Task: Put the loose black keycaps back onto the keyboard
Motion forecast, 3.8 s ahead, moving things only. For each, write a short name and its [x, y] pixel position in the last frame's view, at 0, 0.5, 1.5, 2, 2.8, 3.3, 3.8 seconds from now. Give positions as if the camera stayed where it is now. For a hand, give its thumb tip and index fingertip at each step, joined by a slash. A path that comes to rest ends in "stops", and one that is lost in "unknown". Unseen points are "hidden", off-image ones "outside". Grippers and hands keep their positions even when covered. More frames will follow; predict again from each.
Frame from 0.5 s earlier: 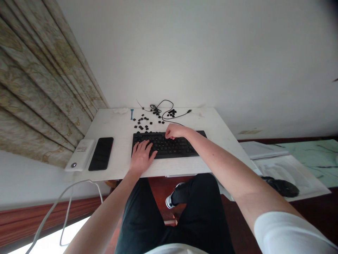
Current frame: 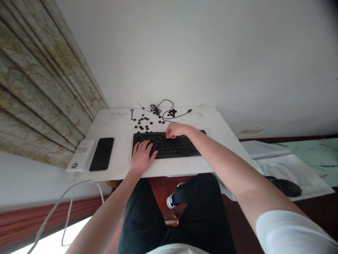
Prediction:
black keycap: hidden hidden hidden hidden [151, 124] [175, 138] [177, 151]
left hand: [156, 152]/[154, 144] [156, 152]/[154, 145] [156, 152]/[154, 145] [163, 130]/[162, 126] [150, 128]/[152, 127] [174, 137]/[171, 131] [178, 153]/[174, 144]
right hand: [166, 141]/[167, 139] [166, 141]/[166, 137] [181, 135]/[180, 137] [185, 145]/[185, 147] [185, 143]/[186, 147] [188, 144]/[188, 142] [177, 157]/[173, 152]

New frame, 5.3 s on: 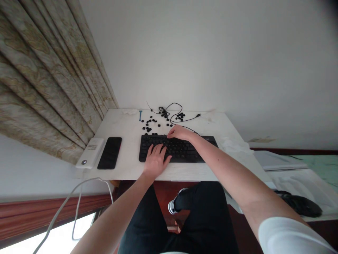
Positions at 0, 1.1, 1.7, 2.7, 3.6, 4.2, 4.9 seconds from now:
black keycap: hidden hidden hidden [150, 129] [184, 152] [191, 157] [157, 141]
left hand: [170, 157]/[169, 148] [171, 157]/[168, 149] [170, 157]/[168, 148] [151, 132]/[151, 131] [180, 150]/[180, 148] [165, 152]/[164, 152] [146, 149]/[145, 144]
right hand: [168, 139]/[168, 139] [168, 140]/[168, 138] [170, 130]/[172, 133] [192, 148]/[192, 150] [190, 156]/[185, 149] [192, 159]/[189, 155] [156, 144]/[155, 142]

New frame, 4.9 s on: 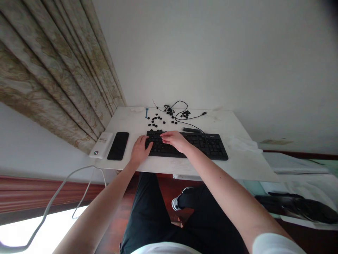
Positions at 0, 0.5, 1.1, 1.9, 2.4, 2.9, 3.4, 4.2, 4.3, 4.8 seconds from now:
black keycap: [161, 136] [152, 134] [151, 134] [152, 135] [152, 135] [152, 135] hidden hidden hidden hidden
left hand: [151, 143]/[150, 139] [150, 143]/[149, 137] [150, 143]/[150, 138] [151, 143]/[150, 138] [151, 143]/[150, 138] [152, 144]/[150, 138] [152, 143]/[150, 137] [153, 128]/[151, 126] stops
right hand: [160, 139]/[160, 137] [153, 137]/[151, 133] [152, 138]/[150, 133] [152, 138]/[152, 138] [152, 138]/[152, 138] [151, 139]/[152, 136] [163, 129]/[165, 131] [197, 144]/[198, 146] stops

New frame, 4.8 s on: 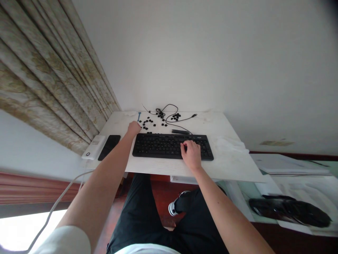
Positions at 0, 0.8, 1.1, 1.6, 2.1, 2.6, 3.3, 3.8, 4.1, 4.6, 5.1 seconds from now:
black keycap: [139, 127] [162, 145] [165, 152] [204, 152] [203, 152] [216, 151] [218, 152] [215, 152] [213, 144] [207, 139] [207, 139]
left hand: [142, 130]/[141, 127] [160, 146]/[159, 141] [163, 150]/[164, 146] [148, 148]/[149, 147] [150, 150]/[151, 147] [175, 158]/[177, 155] [190, 161]/[193, 156] stops
right hand: [183, 145]/[183, 147] [163, 150]/[161, 145] [165, 154]/[165, 154] [204, 151]/[206, 151] [200, 155]/[202, 151] [216, 151]/[218, 150] [217, 154]/[217, 150] [214, 153]/[213, 149] [211, 144]/[211, 144] [204, 140]/[205, 141] [203, 142]/[207, 138]

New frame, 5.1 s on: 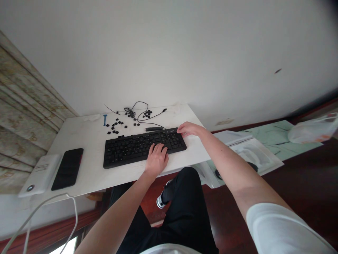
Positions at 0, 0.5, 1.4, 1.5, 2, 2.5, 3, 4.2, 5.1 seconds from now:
white tissue: hidden hidden [180, 130] [163, 134] [110, 132] hidden hidden [87, 121] [87, 121]
black keycap: hidden hidden hidden hidden hidden hidden hidden [124, 129] [126, 136]
left hand: [166, 154]/[168, 150] [167, 154]/[168, 150] [163, 144]/[162, 134] [160, 136]/[154, 124] [105, 122]/[109, 124] unknown
right hand: [175, 135]/[178, 131] [174, 136]/[179, 131] [183, 129]/[179, 127] [167, 133]/[164, 130] [182, 122]/[181, 125] [186, 128]/[186, 132] [185, 128]/[186, 132] [124, 132]/[123, 128] [127, 134]/[126, 132]

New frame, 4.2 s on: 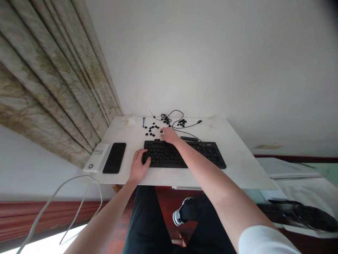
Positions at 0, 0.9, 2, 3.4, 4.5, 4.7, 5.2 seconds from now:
black keycap: [162, 133] [171, 141] [190, 149] [181, 147] hidden hidden hidden
left hand: [148, 158]/[148, 152] [149, 156]/[148, 150] [185, 163]/[183, 155] [185, 163]/[182, 154] [161, 140]/[156, 137] [160, 139]/[157, 135] [161, 140]/[161, 137]
right hand: [161, 136]/[160, 132] [173, 140]/[172, 137] [187, 149]/[187, 149] [180, 150]/[183, 148] [205, 150]/[205, 155] stops

